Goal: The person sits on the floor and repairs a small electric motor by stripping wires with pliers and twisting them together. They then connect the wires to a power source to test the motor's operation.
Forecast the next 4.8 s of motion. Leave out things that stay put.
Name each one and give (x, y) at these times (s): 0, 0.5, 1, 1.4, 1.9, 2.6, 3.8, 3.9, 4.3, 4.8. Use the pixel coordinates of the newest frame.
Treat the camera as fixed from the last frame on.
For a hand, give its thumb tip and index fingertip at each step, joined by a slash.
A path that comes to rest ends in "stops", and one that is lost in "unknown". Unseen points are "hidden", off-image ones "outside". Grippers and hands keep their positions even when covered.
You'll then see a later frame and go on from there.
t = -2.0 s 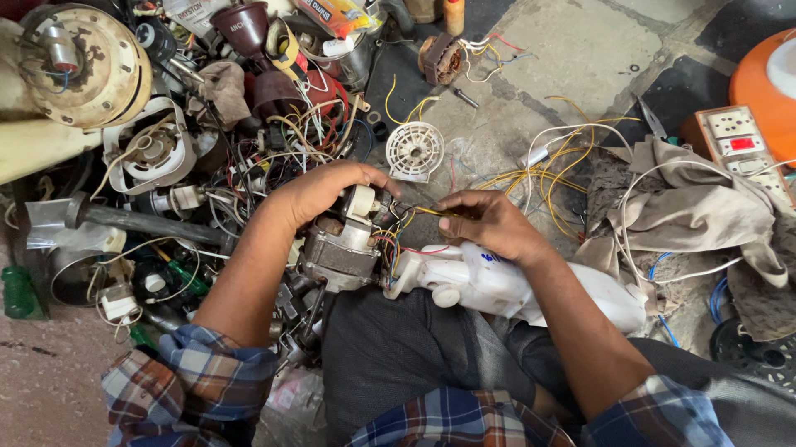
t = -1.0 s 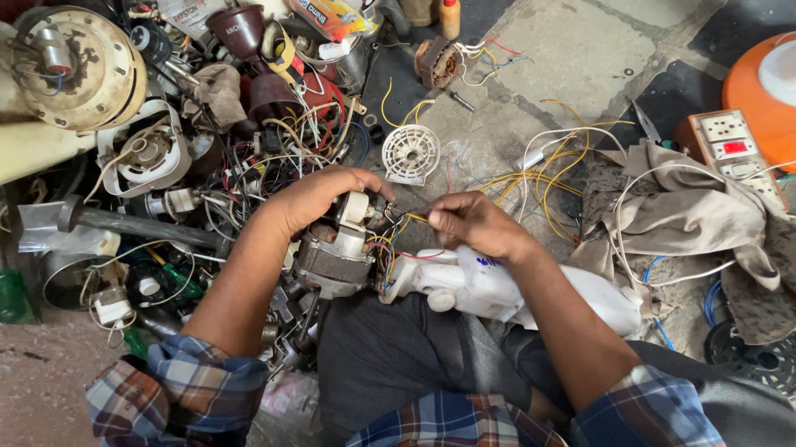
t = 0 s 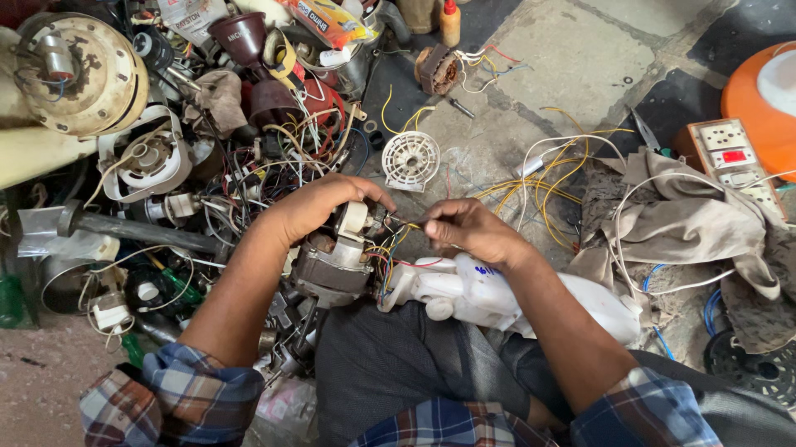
fan motor with white plastic stand and wires: (333, 267) (334, 266) (333, 269) (333, 269) (333, 269) (340, 260) (679, 30) (703, 26) (691, 32) (669, 37)
left hand: (358, 196)/(387, 209) (361, 193)/(389, 209) (361, 197)/(389, 212) (362, 198)/(388, 213) (361, 200)/(388, 214) (321, 267)/(304, 218) (640, 119)/outside (658, 118)/outside (659, 131)/outside (649, 126)/outside
right hand: (424, 229)/(425, 233) (424, 229)/(419, 235) (423, 228)/(424, 238) (424, 228)/(422, 232) (423, 234)/(423, 234) (437, 286)/(452, 240) (561, 228)/(619, 185) (586, 249)/(605, 243) (656, 231)/(689, 193) (661, 173)/(650, 188)

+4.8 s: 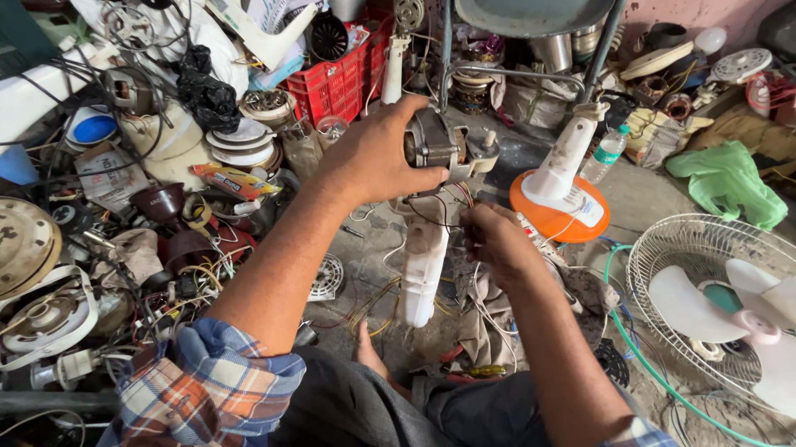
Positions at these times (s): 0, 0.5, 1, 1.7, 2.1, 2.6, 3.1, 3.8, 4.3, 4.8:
fan motor with white plastic stand and wires: (432, 144) (429, 138) (426, 138) (430, 135) (422, 138) (420, 142) (423, 149) (417, 142) stops
left hand: (438, 178)/(420, 99) (435, 174)/(418, 97) (431, 169)/(416, 102) (435, 170)/(416, 97) (444, 209)/(463, 197) (433, 222)/(439, 211) (445, 223)/(446, 208) (435, 222)/(439, 215) (437, 223)/(436, 218) (441, 229)/(437, 214)
right hand: (469, 211)/(468, 221) (459, 230)/(489, 193) (403, 243)/(433, 195) (427, 224)/(437, 218) (436, 245)/(446, 236) (464, 245)/(475, 238) (498, 241)/(495, 234) (510, 248)/(502, 252) (499, 252)/(498, 252) (505, 243)/(495, 251)

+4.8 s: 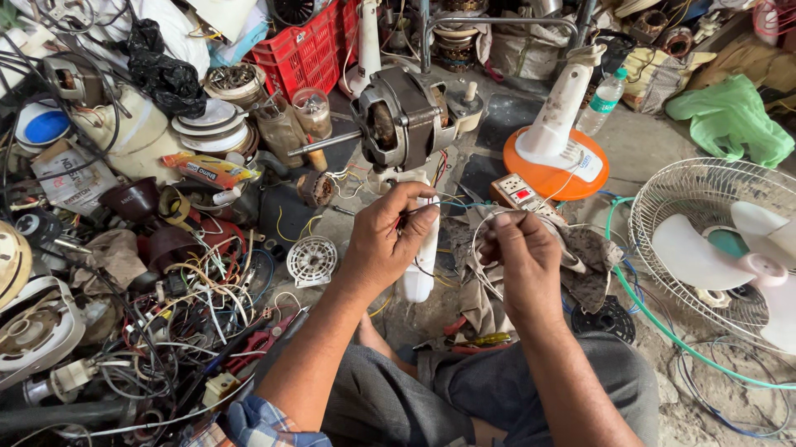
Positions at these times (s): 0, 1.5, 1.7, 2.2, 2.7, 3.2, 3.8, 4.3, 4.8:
fan motor with white plastic stand and wires: (399, 119) (421, 128) (424, 118) (410, 132) (411, 120) (416, 123) (409, 127) stops
red-handled wire stripper pliers: hidden hidden hidden hidden (456, 266) (581, 233) (634, 261) (697, 363) (542, 349)
grey-beige cloth rag: (480, 288) (480, 288) (480, 288) (480, 288) (480, 288) (550, 221) (571, 226) stops
loose yellow wire: hidden (512, 224) (512, 224) (514, 231) (516, 237) (518, 243) stops
left hand: (436, 212)/(430, 195) (440, 200)/(451, 186) (443, 192)/(456, 177) (434, 213)/(450, 192) (431, 207)/(439, 187) (422, 214)/(445, 184) (434, 192)/(429, 188) (445, 198)/(426, 200) (447, 200)/(428, 201)
right hand: (505, 218)/(495, 227) (488, 336)/(490, 317) (474, 301)/(476, 287) (460, 258)/(463, 265) (453, 251)/(465, 238) (624, 222)/(610, 225) (676, 262)/(682, 268) (618, 337)/(628, 328) (552, 400)/(590, 334)

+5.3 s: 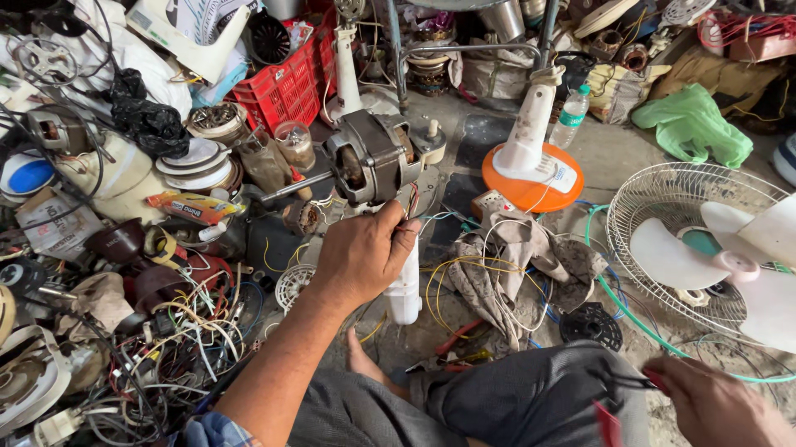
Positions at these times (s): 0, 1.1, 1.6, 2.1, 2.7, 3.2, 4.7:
red-handled wire stripper pliers: (628, 391) (452, 281) (451, 266) (449, 266) (451, 270) (480, 263) (492, 249)
left hand: (416, 224)/(399, 224) (419, 227)/(396, 235) (422, 227)/(399, 235) (422, 228)/(400, 239) (422, 228)/(400, 238) (424, 239)/(400, 242) (402, 222)/(397, 219)
right hand: (650, 375)/(645, 366) (438, 306)/(429, 270) (440, 278)/(426, 270) (441, 275)/(425, 274) (446, 271)/(426, 276) (457, 279)/(460, 244) (471, 262)/(472, 234)

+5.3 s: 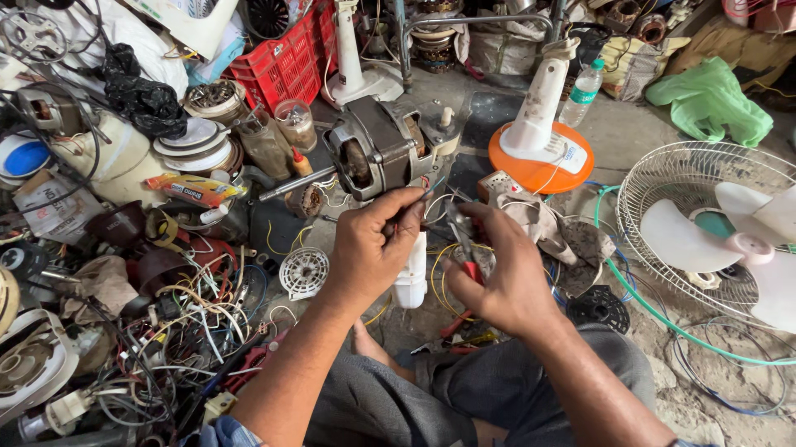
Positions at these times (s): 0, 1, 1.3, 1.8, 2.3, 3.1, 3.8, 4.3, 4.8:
red-handled wire stripper pliers: (466, 251) (464, 236) (466, 238) (470, 250) (557, 183) (512, 238) (485, 243) (463, 257) (462, 252)
left hand: (423, 211)/(425, 190) (426, 209)/(429, 195) (426, 207)/(429, 195) (437, 215)/(438, 210) (408, 223)/(412, 217) (434, 238)/(426, 224) (440, 237)/(437, 225) (435, 231)/(434, 220) (435, 231)/(433, 219)
right hand: (452, 267)/(469, 209) (451, 255)/(473, 206) (454, 256)/(474, 214) (461, 282)/(457, 242) (535, 210)/(535, 133) (489, 245)/(492, 216) (457, 242)/(461, 228) (447, 272)/(461, 230) (455, 263)/(468, 239)

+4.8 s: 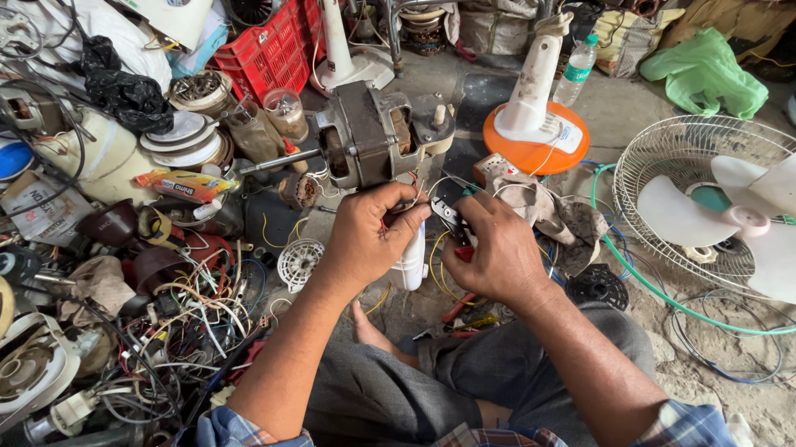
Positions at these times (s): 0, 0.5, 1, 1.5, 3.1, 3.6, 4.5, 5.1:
fan motor with white plastic stand and wires: (367, 135) (367, 135) (367, 136) (364, 134) (360, 125) (377, 135) (370, 115) (365, 119)
red-handled wire stripper pliers: (456, 232) (456, 231) (458, 231) (557, 133) (641, 175) (447, 124) (440, 79) (434, 79)
left hand: (427, 212)/(425, 200) (426, 211)/(424, 199) (428, 206)/(427, 195) (418, 210)/(418, 201) (397, 213)/(399, 205) (410, 215)/(413, 205) (340, 228)/(337, 193) (378, 219)/(374, 191)
right hand: (450, 244)/(462, 219) (451, 246)/(458, 210) (446, 250)/(445, 220) (525, 152)/(534, 107) (614, 167)/(610, 166) (425, 137)/(438, 69) (406, 99)/(410, 65) (406, 105)/(408, 70)

